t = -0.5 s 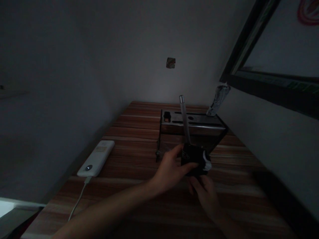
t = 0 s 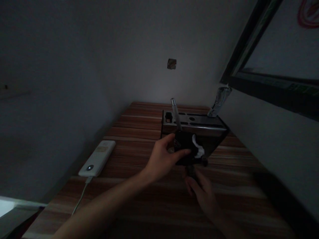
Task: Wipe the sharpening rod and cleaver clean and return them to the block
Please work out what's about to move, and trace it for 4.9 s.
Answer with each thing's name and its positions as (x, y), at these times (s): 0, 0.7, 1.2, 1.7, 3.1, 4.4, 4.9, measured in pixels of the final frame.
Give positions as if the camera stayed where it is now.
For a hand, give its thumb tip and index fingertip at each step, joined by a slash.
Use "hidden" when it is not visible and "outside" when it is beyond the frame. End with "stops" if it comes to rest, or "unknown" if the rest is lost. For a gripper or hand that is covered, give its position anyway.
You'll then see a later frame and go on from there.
sharpening rod with black handle: (179, 126) (175, 153) (172, 153) (176, 155) (187, 135) (185, 135) (186, 162)
black and white cloth: (189, 147) (158, 118) (144, 110) (161, 120) (195, 157) (194, 155) (181, 137)
left hand: (190, 152)/(187, 141) (163, 121)/(159, 116) (149, 112)/(148, 113) (165, 124)/(162, 122) (196, 159)/(193, 150) (194, 159)/(191, 147) (184, 140)/(179, 131)
right hand: (186, 175)/(183, 177) (181, 178)/(179, 180) (180, 180)/(178, 180) (182, 179)/(179, 180) (189, 175)/(187, 181) (189, 173)/(190, 183) (186, 175)/(181, 177)

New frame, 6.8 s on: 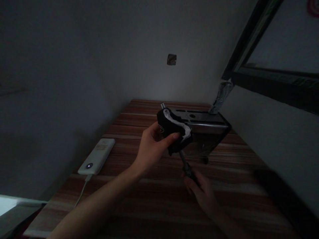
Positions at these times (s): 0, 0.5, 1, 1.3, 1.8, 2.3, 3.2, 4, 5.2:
sharpening rod with black handle: (182, 156) (185, 133) (189, 137) (190, 137) (189, 137) (187, 161) (173, 152) (170, 154) (207, 147)
black and white cloth: (175, 129) (196, 154) (200, 160) (198, 158) (197, 157) (183, 136) (148, 109) (140, 107) (118, 97)
left hand: (179, 133)/(174, 127) (197, 159)/(193, 148) (200, 166)/(197, 153) (198, 167)/(196, 152) (196, 162)/(193, 149) (186, 143)/(181, 130) (153, 112)/(148, 108) (146, 111)/(141, 108) (126, 101)/(126, 98)
right hand: (184, 176)/(181, 176) (189, 175)/(189, 181) (191, 174)/(194, 188) (191, 172)/(192, 185) (190, 171)/(192, 184) (185, 173)/(182, 175) (181, 177)/(179, 176) (181, 178)/(178, 178) (225, 174)/(221, 166)

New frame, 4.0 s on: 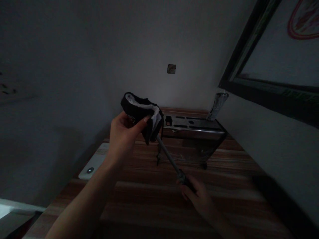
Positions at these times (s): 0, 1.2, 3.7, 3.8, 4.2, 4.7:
sharpening rod with black handle: (170, 159) (205, 152) hidden (231, 84) (215, 82) (199, 104)
black and white cloth: (144, 115) (126, 107) (201, 200) stops
left hand: (149, 118)/(145, 116) (134, 110)/(133, 107) (198, 202)/(203, 181) (197, 202)/(203, 181) (199, 204)/(204, 183) (198, 203)/(204, 183)
right hand: (180, 183)/(177, 183) (222, 178)/(218, 170) unknown

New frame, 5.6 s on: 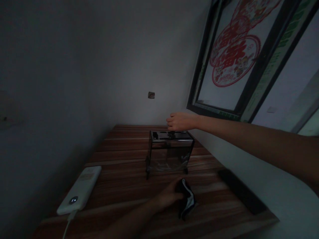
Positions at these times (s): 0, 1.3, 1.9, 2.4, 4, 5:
sharpening rod with black handle: (170, 134) (170, 134) (170, 134) (170, 135) (174, 128) (174, 128)
black and white cloth: (186, 197) (186, 198) (186, 198) (186, 198) (180, 184) (174, 187)
left hand: (187, 200)/(186, 181) (185, 200)/(186, 180) (186, 200)/(187, 183) (186, 200)/(187, 182) (182, 185)/(182, 181) (205, 161)/(211, 164)
right hand: (171, 129)/(173, 129) (172, 129)/(173, 130) (172, 128)/(173, 130) (172, 128)/(173, 129) (179, 170)/(174, 174) unknown

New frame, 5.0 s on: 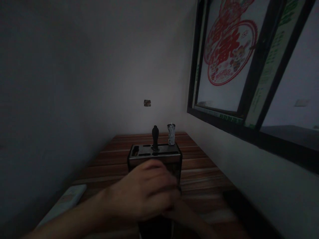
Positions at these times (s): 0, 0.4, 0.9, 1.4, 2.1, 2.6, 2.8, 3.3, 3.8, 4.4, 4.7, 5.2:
black and white cloth: (158, 217) (156, 218) (154, 214) (155, 219) (155, 225) (155, 224) (155, 223) (163, 238) (184, 213) (205, 189) (199, 186) (180, 186)
steel cleaver: (171, 139) (170, 134) (169, 129) (168, 128) (165, 127) (173, 102) (184, 80) (169, 181) (176, 208) (170, 196) (165, 189) (165, 187)
left hand: (170, 197)/(182, 200) (178, 145)/(187, 148) (184, 142)/(184, 137) unknown

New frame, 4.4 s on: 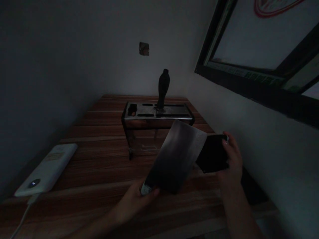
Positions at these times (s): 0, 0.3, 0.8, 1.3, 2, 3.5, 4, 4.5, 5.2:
black and white cloth: (212, 153) (206, 150) (199, 154) (167, 150) (163, 151) (153, 175) (152, 175) (155, 166) (165, 140)
steel cleaver: (173, 158) (168, 151) (167, 150) (172, 128) (168, 125) (165, 142) (164, 141) (165, 138) (156, 162)
left hand: (160, 190)/(155, 193) (157, 181)/(152, 184) (157, 180)/(153, 183) (157, 180)/(154, 184) (156, 179)/(152, 182) (153, 180)/(155, 170) (152, 179)/(155, 170) (154, 178)/(156, 171) (155, 174)/(154, 176)
right hand: (221, 140)/(223, 133) (220, 139)/(225, 131) (205, 147)/(213, 143) (161, 166)/(154, 159) (172, 170)/(160, 164) (153, 192)/(139, 184) (152, 192)/(138, 183) (151, 184)/(139, 172) (160, 156)/(149, 141)

